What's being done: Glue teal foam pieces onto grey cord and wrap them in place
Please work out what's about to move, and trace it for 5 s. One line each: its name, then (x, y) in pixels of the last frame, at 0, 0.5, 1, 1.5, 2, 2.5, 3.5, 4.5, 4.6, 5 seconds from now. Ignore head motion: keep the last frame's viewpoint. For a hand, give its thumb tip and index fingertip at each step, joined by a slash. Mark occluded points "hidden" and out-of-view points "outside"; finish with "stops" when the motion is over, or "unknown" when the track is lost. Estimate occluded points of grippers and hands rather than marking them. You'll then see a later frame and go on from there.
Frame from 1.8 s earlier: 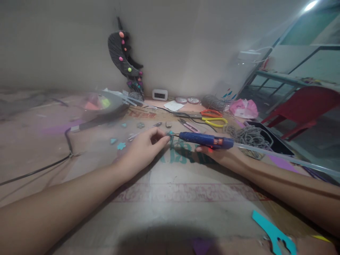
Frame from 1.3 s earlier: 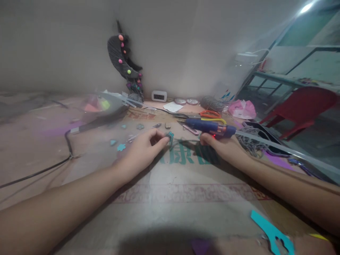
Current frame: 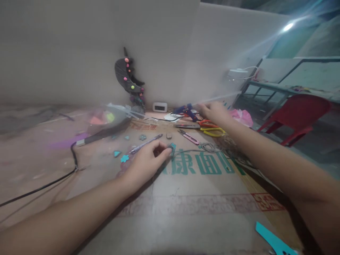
blue hot glue gun: (185, 110) (184, 112) (184, 112) (183, 120) (183, 110) stops
right hand: (196, 106)/(201, 115) (174, 150)/(172, 138) (186, 141)/(183, 133) (191, 124)/(186, 118) (191, 114)/(188, 115) (191, 115)/(190, 114) (176, 153)/(177, 144) (180, 147)/(180, 153) (180, 147)/(180, 152) (179, 153)/(177, 147)

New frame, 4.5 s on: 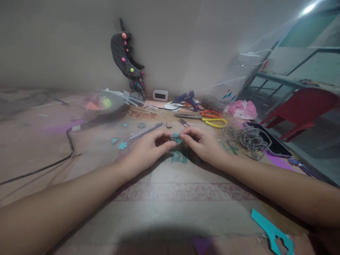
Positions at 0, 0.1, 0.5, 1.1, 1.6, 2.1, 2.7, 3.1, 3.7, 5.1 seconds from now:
left hand: (176, 141)/(174, 143) (176, 139)/(175, 142) (172, 137)/(170, 144) (172, 138)/(170, 145) (173, 139)/(174, 144) (178, 143)/(178, 141) (174, 140)/(175, 144) (176, 140)/(176, 145) (175, 137)/(175, 143) (170, 134)/(170, 141)
right hand: (181, 136)/(180, 141) (181, 135)/(180, 141) (179, 141)/(178, 135) (179, 142)/(178, 146) (177, 136)/(179, 139) (176, 138)/(177, 142) (182, 138)/(175, 137) (174, 140)/(174, 139) (175, 140)/(179, 141) (175, 139)/(179, 141)

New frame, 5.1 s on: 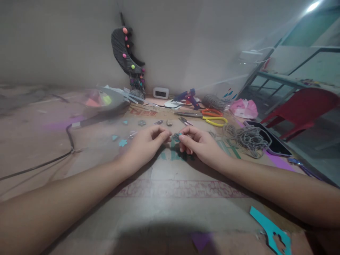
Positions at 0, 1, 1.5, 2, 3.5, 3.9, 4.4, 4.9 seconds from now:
pink thread snips: (186, 123) (186, 123) (186, 123) (186, 123) (187, 132) stops
left hand: (170, 132)/(170, 139) (171, 131)/(172, 141) (176, 140)/(175, 143) (175, 138)/(172, 142) (170, 140)/(169, 145) stops
right hand: (176, 137)/(180, 139) (175, 136)/(178, 140) (176, 134)/(180, 140) (175, 136)/(178, 142) (190, 133)/(181, 129) (187, 136)/(179, 131) (188, 135)/(179, 131) (191, 133)/(180, 129)

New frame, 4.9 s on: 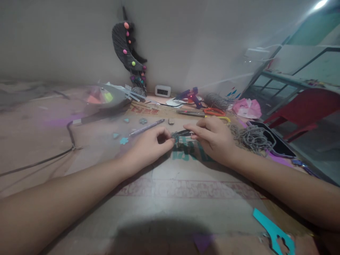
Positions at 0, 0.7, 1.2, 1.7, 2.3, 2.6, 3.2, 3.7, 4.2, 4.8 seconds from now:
pink thread snips: (190, 132) (187, 134) (188, 135) (192, 119) (191, 123) stops
left hand: (172, 141)/(171, 145) (172, 141)/(170, 146) (173, 142)/(171, 145) (175, 138)/(171, 143) (176, 136)/(171, 141) (179, 141)/(175, 143) stops
right hand: (193, 132)/(182, 128) (188, 137)/(179, 131) (190, 135)/(182, 130) (195, 123)/(188, 114) (180, 132)/(180, 137) (181, 134)/(182, 139) (183, 135)/(182, 140) (181, 138)/(183, 141) stops

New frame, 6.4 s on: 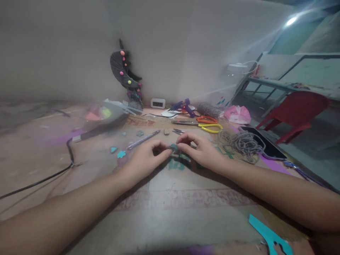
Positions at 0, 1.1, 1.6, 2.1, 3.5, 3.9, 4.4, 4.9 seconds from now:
blue hot glue gun: (182, 105) (191, 97) (207, 134) (203, 146) stops
right hand: (179, 143)/(179, 144) (190, 105)/(191, 105) (196, 141)/(197, 141) (191, 152)/(199, 150) stops

